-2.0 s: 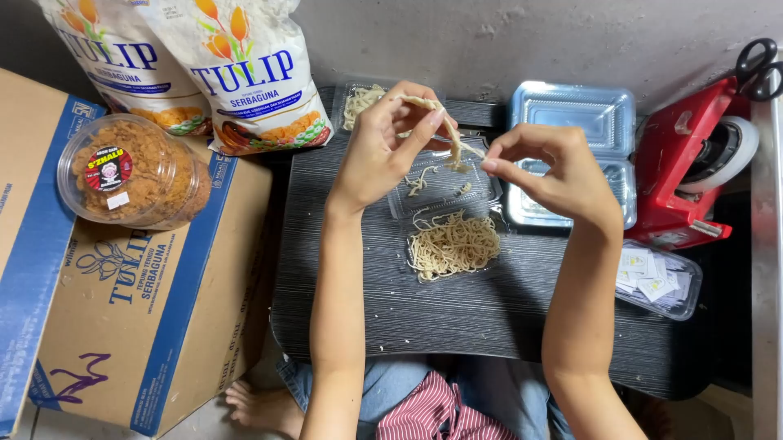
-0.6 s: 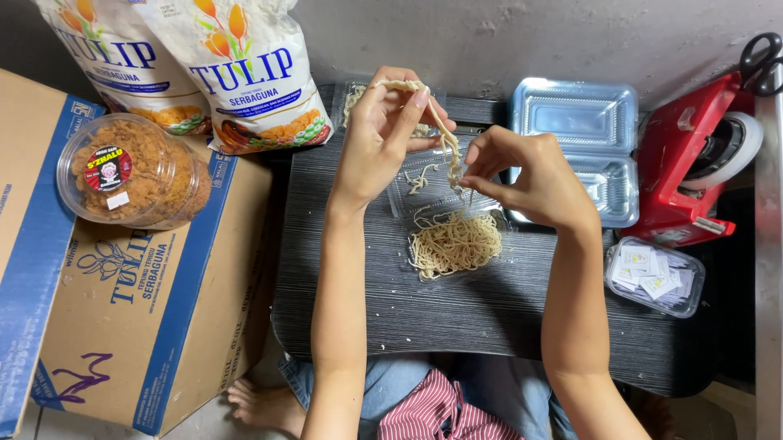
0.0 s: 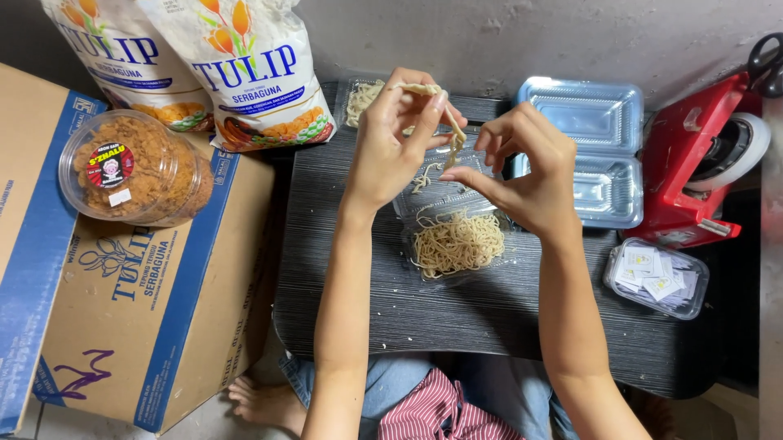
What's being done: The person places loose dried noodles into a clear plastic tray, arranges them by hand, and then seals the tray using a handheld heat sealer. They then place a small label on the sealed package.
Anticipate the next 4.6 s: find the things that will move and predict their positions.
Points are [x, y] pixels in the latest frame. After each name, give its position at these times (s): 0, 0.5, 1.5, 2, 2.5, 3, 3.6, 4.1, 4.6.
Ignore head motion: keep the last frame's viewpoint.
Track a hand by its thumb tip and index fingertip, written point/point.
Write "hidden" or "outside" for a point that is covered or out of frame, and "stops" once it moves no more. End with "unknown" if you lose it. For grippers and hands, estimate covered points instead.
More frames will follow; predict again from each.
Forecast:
long clump of noodles: [448, 116] [438, 113] [480, 132] [457, 129] [449, 124] [462, 129] [450, 118] [448, 151] [479, 145]
left hand: [444, 100]/[441, 100] [438, 93]/[436, 89] [481, 159]/[486, 138] [463, 116]/[461, 110] [451, 109]/[443, 107] [466, 121]/[457, 117] [453, 106]/[443, 108] [435, 172]/[435, 136] [472, 155]/[476, 145]
right hand: [443, 178]/[480, 151] [461, 145]/[475, 138] [483, 146]/[497, 143] [481, 201]/[485, 193] [475, 241]/[468, 234] [463, 168]/[471, 152] [462, 178]/[465, 173] [467, 163]/[465, 155] [474, 166]/[482, 120]

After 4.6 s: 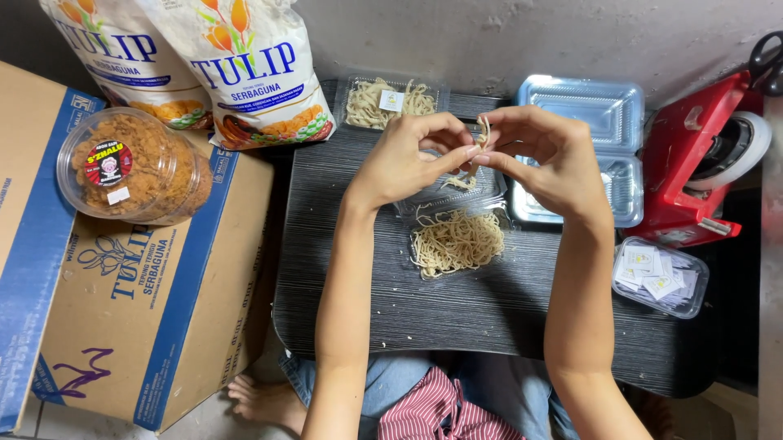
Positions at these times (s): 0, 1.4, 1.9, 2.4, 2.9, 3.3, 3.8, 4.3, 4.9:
long clump of noodles: [480, 142] [463, 126] [446, 99] [484, 136] [515, 147] [518, 144] [506, 137] stops
left hand: [473, 152]/[477, 142] [451, 106]/[447, 105] [443, 94]/[443, 94] [470, 139]/[477, 123] [468, 216]/[488, 204] [483, 258]/[511, 224] [504, 151]/[501, 138] [482, 112]/[482, 106] [491, 144]/[495, 126]
right hand: [475, 163]/[483, 117] [482, 219]/[476, 140] [479, 155]/[482, 131] [500, 139]/[499, 139] [516, 123]/[516, 117] [519, 127]/[520, 123] [499, 131]/[503, 121] [510, 132]/[510, 116] [505, 144]/[516, 116]

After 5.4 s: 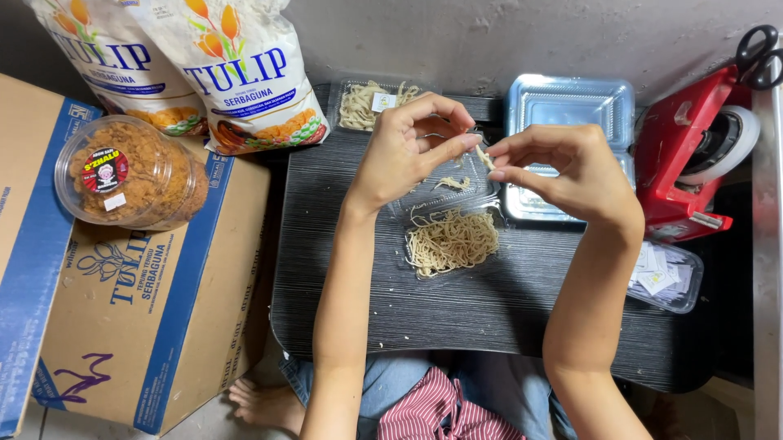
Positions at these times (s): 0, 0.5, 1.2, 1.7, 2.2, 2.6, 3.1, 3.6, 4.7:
long clump of noodles: [485, 159] [488, 199] [490, 215] [494, 198] hidden hidden hidden hidden hidden
short clump of stuck noodles: hidden hidden hidden hidden [428, 168] [446, 166] [473, 126] [451, 87] [496, 131]
left hand: [474, 141]/[474, 124] [468, 160]/[464, 145] [491, 236]/[471, 215] [481, 229]/[483, 218] [403, 178]/[416, 176] [435, 165]/[437, 169] [460, 129]/[467, 116] [441, 110]/[443, 97] [466, 133]/[468, 116]
right hand: [491, 179]/[490, 155] [497, 206]/[479, 184] [502, 214]/[493, 198] [513, 185]/[512, 174] [494, 231]/[481, 200] [492, 205]/[487, 171] [481, 158]/[493, 97] [459, 209]/[441, 181] [503, 127]/[520, 88]

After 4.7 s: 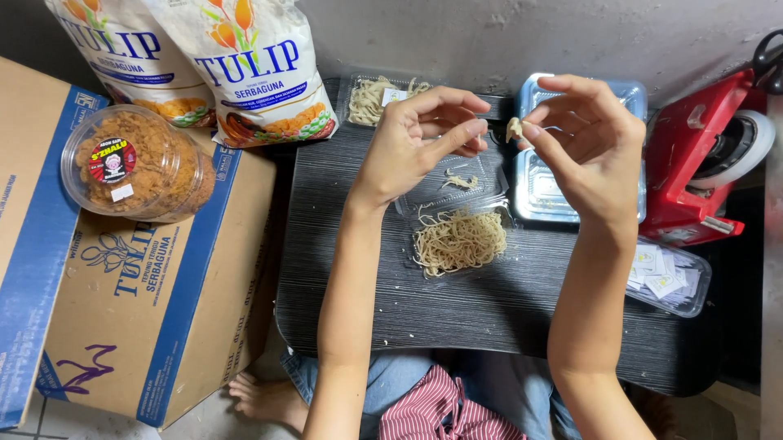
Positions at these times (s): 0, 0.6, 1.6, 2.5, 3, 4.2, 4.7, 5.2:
short clump of stuck noodles: [515, 128] [491, 129] [477, 126] [489, 126] [495, 123] [486, 114] [471, 108] [488, 113]
left hand: [484, 129]/[487, 112] [488, 129]/[493, 118] [471, 125]/[480, 111] [484, 126]/[489, 112] [487, 122]/[493, 108] [476, 107]/[481, 93] [460, 101]/[465, 89] [489, 122]/[492, 91]
right hand: [522, 125]/[539, 85] [504, 139]/[507, 113] [486, 147]/[506, 130] [494, 131]/[496, 127] [497, 132]/[503, 122] [496, 131]/[501, 134] [468, 211]/[463, 189] [495, 123]/[496, 120]

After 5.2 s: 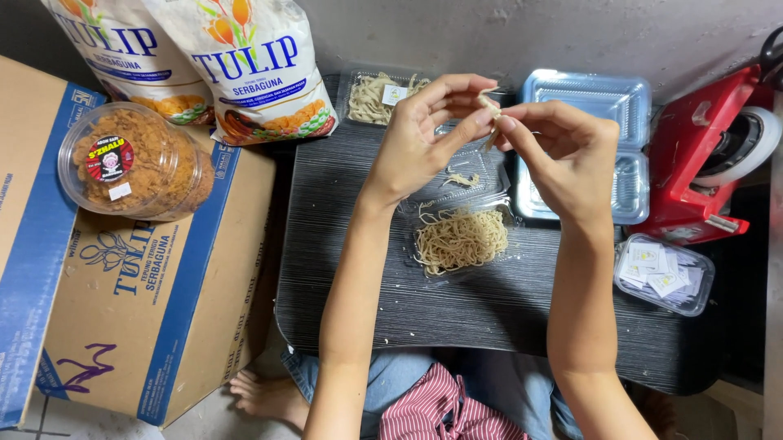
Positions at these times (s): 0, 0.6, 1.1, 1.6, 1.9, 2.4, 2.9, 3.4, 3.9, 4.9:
short clump of stuck noodles: [491, 110] [491, 116] [483, 126] [500, 139] [499, 143] [498, 142] [510, 148] [482, 211] hidden hidden
left hand: [491, 119]/[495, 87] [494, 125]/[495, 83] [496, 137]/[501, 90] [499, 148]/[498, 83] [493, 144]/[497, 83] [497, 150]/[494, 84] [476, 160]/[487, 109] [460, 209]/[477, 177] [411, 183]/[409, 170] [459, 186]/[466, 173]
right hand: [498, 120]/[499, 116] [502, 130]/[502, 122] [491, 140]/[505, 138] [506, 156]/[514, 154] [505, 152]/[510, 157] [507, 150]/[510, 149] [537, 138]/[535, 140] [508, 212]/[500, 206] [466, 191]/[469, 175] [465, 189]/[464, 187]

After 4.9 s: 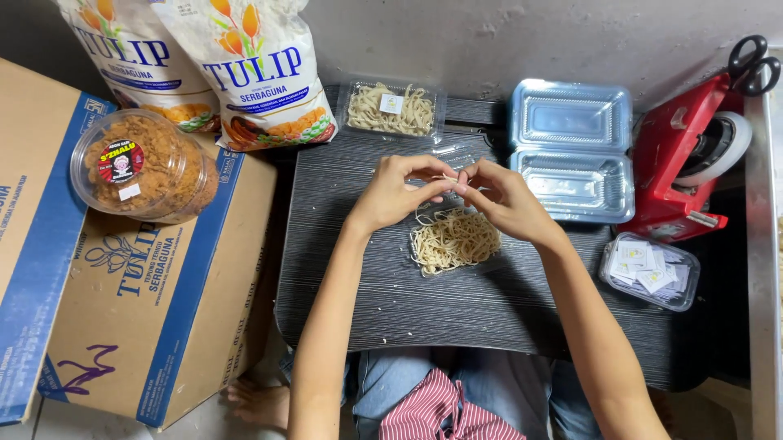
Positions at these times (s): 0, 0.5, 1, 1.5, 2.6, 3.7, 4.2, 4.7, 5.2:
small scrap of noodles: [454, 181] [458, 215] [459, 214] [461, 213] [458, 214] [458, 222] hidden hidden hidden
left hand: [452, 187]/[458, 175] [457, 220]/[456, 208] [448, 215]/[453, 202] [456, 226]/[456, 201] [451, 217]/[453, 202] [442, 209]/[444, 194] [396, 188]/[398, 174] [404, 198]/[405, 195] [425, 222]/[418, 199]
right hand: [458, 191]/[458, 189] [457, 217]/[453, 211] [469, 214]/[466, 214] [461, 222]/[463, 220] [464, 230]/[456, 228] [468, 232]/[468, 230] [470, 194]/[457, 174] [483, 207]/[462, 204] [472, 196]/[441, 181]

